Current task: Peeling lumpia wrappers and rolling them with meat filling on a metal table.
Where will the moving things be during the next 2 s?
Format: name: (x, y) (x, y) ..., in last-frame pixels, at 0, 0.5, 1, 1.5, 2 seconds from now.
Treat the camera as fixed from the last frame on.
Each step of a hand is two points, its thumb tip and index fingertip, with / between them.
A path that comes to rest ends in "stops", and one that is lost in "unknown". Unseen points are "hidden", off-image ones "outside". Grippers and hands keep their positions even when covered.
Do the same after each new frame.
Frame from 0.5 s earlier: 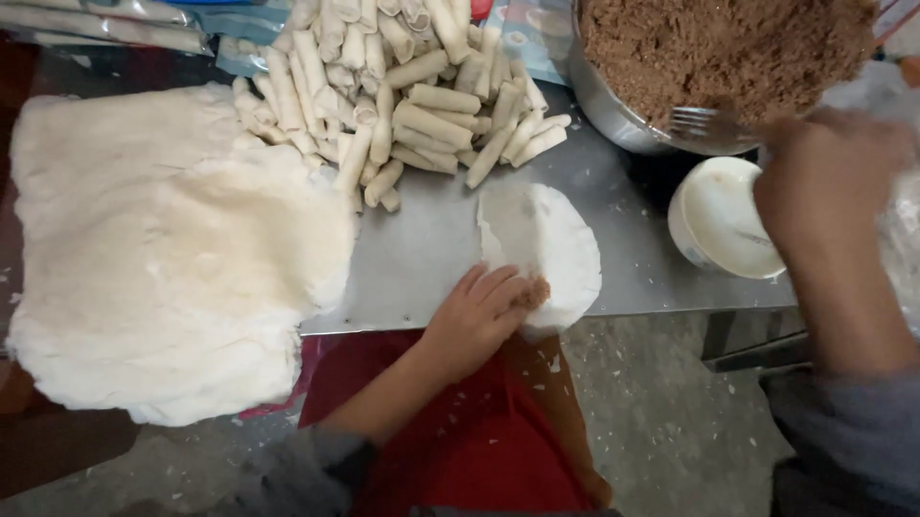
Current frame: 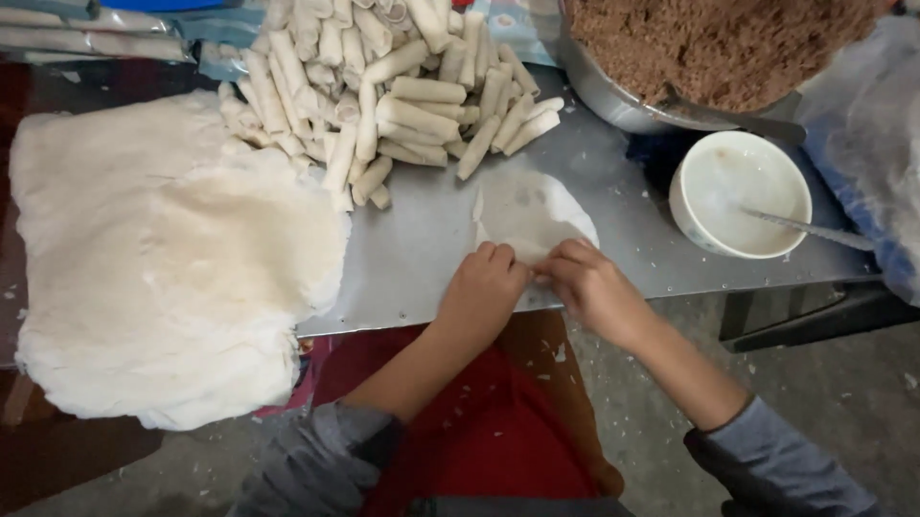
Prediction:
lumpia wrapper with meat filling: (533, 234) (532, 232) (527, 226) (515, 244) (517, 249)
left hand: (512, 276)/(510, 280) (491, 273)/(491, 274) (510, 276)/(528, 252) (508, 309)/(520, 283) (510, 303)/(521, 275)
right hand: (545, 281)/(535, 277) (564, 280)/(557, 269) (569, 269)/(547, 263) (578, 235)/(566, 209) (526, 214)/(514, 184)

